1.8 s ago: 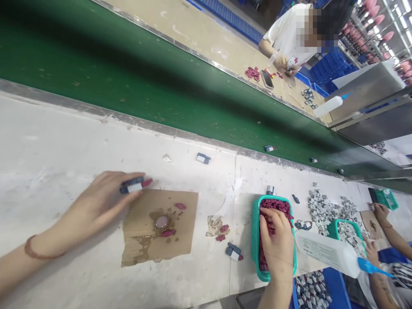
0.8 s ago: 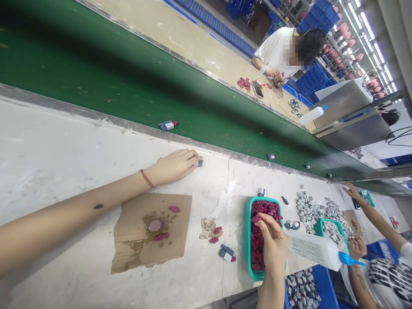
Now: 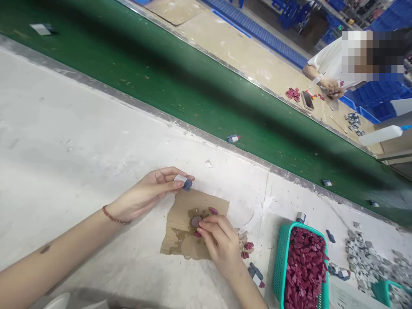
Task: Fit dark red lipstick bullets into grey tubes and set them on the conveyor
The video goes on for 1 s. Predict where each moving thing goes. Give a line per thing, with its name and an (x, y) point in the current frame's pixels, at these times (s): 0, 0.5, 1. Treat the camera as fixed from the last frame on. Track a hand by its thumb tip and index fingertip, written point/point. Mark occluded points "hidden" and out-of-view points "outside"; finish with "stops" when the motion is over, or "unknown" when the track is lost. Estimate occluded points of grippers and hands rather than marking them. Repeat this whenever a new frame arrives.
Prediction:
grey tube: (183, 182) (181, 190) (183, 192)
dark red lipstick bullet: (199, 232) (196, 227) (204, 216)
left hand: (189, 181)/(188, 178) (190, 194)/(190, 185) (187, 197)/(189, 184)
right hand: (203, 227)/(195, 225) (199, 225)/(190, 226) (209, 219)/(203, 219)

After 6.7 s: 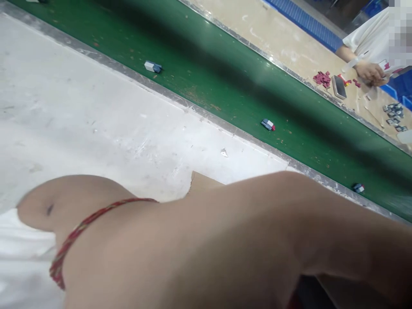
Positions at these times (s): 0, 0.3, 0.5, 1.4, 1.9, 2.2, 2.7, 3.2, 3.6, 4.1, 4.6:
grey tube: hidden (251, 197) (230, 178) (226, 194) (222, 202) (220, 203) (237, 212) (267, 122) (275, 121) stops
grey tube: (153, 67) (153, 67) (153, 67) (153, 67) (153, 67) (153, 67) (153, 67) (207, 99) (236, 117) (225, 155) (207, 176)
dark red lipstick bullet: hidden hidden (239, 205) (237, 203) (232, 206) (233, 207) (251, 218) (273, 123) (281, 119) stops
dark red lipstick bullet: hidden hidden hidden hidden hidden hidden hidden hidden (338, 258) (276, 228) (216, 209)

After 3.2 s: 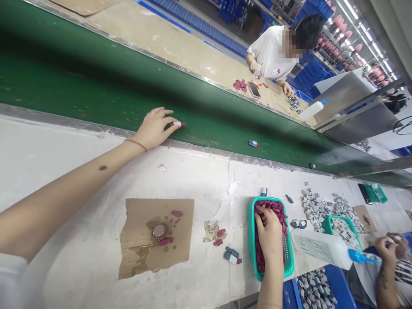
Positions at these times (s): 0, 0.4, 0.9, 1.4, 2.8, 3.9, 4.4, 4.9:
grey tube: (174, 125) (248, 143) stops
grey tube: (115, 115) (160, 126) (145, 165) (120, 192) (128, 212) (151, 178) (184, 129) (184, 129)
grey tube: outside outside outside outside outside outside (97, 118) (149, 138)
dark red lipstick bullet: hidden (260, 212) (189, 211) (123, 221) (128, 204) (162, 176) (182, 124) (182, 124)
left hand: (181, 126)/(180, 125) (167, 126)/(165, 126) (153, 163)/(159, 171) (140, 197)/(142, 190) (149, 221)/(160, 218) (162, 184)/(164, 178) (171, 123)/(173, 120) (149, 134)/(158, 135)
right hand: (257, 212)/(254, 209) (264, 212)/(263, 214) (202, 205)/(204, 214) (152, 222)/(158, 236) (161, 205)/(164, 217) (248, 208)/(243, 207) (259, 209)/(257, 210) (228, 207)/(225, 206)

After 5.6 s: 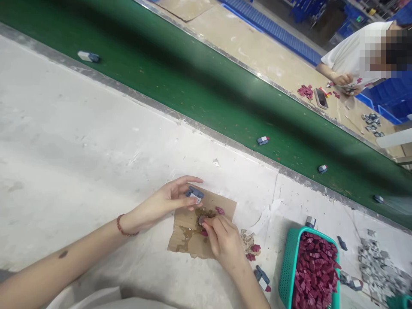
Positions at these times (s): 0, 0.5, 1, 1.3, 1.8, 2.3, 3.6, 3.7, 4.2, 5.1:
grey tube: (194, 195) (193, 200) (202, 211) (201, 213) (204, 222) (234, 198) (322, 168) stops
grey tube: (89, 57) (89, 57) (89, 57) (89, 57) (89, 57) (89, 57) (195, 153) (200, 179) (194, 204) (201, 219)
dark red lipstick bullet: (203, 223) (205, 222) (213, 214) (209, 215) (211, 223) (237, 198) (327, 167) stops
dark red lipstick bullet: hidden hidden hidden hidden hidden hidden (226, 224) (217, 224) (201, 224) (212, 223)
left hand: (201, 201)/(202, 186) (197, 202)/(199, 205) (200, 214)/(208, 213) (201, 216)/(209, 217) (199, 224)/(206, 225) (213, 196)/(213, 188) (192, 144)/(194, 151) (199, 171)/(199, 172) (202, 206)/(203, 194) (199, 219)/(208, 216)
right hand: (205, 223)/(199, 228) (207, 220)/(202, 227) (220, 210)/(214, 214) (215, 212)/(209, 214) (207, 222)/(205, 223) (290, 253)/(284, 246) (225, 217)/(225, 227) (216, 217)/(214, 230) (205, 220)/(202, 234) (219, 216)/(215, 223)

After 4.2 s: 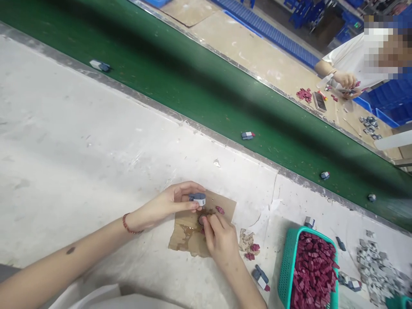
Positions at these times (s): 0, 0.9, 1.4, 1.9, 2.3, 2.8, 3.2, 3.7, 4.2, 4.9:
grey tube: (198, 199) (204, 215) (206, 216) (216, 225) (236, 145) (250, 127) stops
grey tube: (100, 65) (100, 65) (100, 65) (100, 65) (100, 65) (155, 87) (183, 97) (203, 174) (205, 212) (194, 191)
dark red lipstick bullet: (202, 221) (214, 219) (212, 218) (229, 230) (243, 145) (254, 125) stops
dark red lipstick bullet: hidden hidden hidden hidden hidden hidden hidden (240, 221) (220, 217) (210, 218)
left hand: (203, 204)/(204, 193) (200, 217)/(208, 215) (202, 220)/(209, 215) (201, 224)/(208, 218) (221, 139)/(217, 133) (194, 112)/(192, 102) (179, 102)/(182, 100) (202, 168)/(203, 170) (222, 216)/(215, 220) (203, 192)/(201, 189)
right hand: (206, 219)/(203, 233) (220, 214)/(215, 222) (211, 214)/(206, 224) (212, 221)/(208, 226) (306, 259)/(300, 250) (301, 254)/(295, 250) (310, 253)/(307, 250) (242, 212)/(233, 218) (219, 218)/(211, 208) (212, 221)/(207, 226)

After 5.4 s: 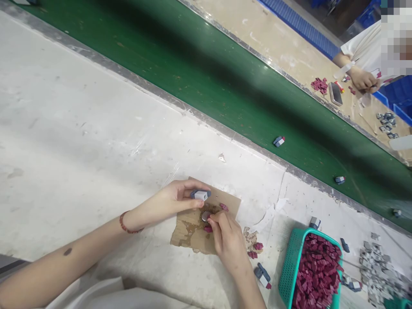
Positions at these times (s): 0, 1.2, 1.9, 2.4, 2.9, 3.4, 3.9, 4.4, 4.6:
grey tube: (200, 195) (211, 209) (231, 235) (256, 135) (270, 120) stops
grey tube: (24, 2) (24, 2) (24, 2) (24, 2) (24, 2) (125, 57) (175, 84) (207, 192) (206, 204)
dark red lipstick bullet: (210, 220) (220, 210) (244, 239) (270, 138) (278, 121) stops
dark red lipstick bullet: hidden hidden hidden hidden (303, 255) (239, 212) (209, 223) stops
left hand: (207, 202)/(209, 193) (210, 212)/(215, 212) (216, 231)/(222, 232) (235, 127)/(231, 124) (198, 94)/(199, 91) (153, 75)/(147, 60) (171, 89)/(171, 90) (207, 195)/(208, 187) (207, 194)/(205, 205)
right hand: (211, 220)/(204, 227) (225, 209)/(221, 214) (227, 229)/(221, 229) (315, 268)/(306, 262) (311, 256)/(302, 250) (241, 213)/(238, 209) (215, 225)/(205, 222) (211, 224)/(200, 222) (210, 224)/(199, 223)

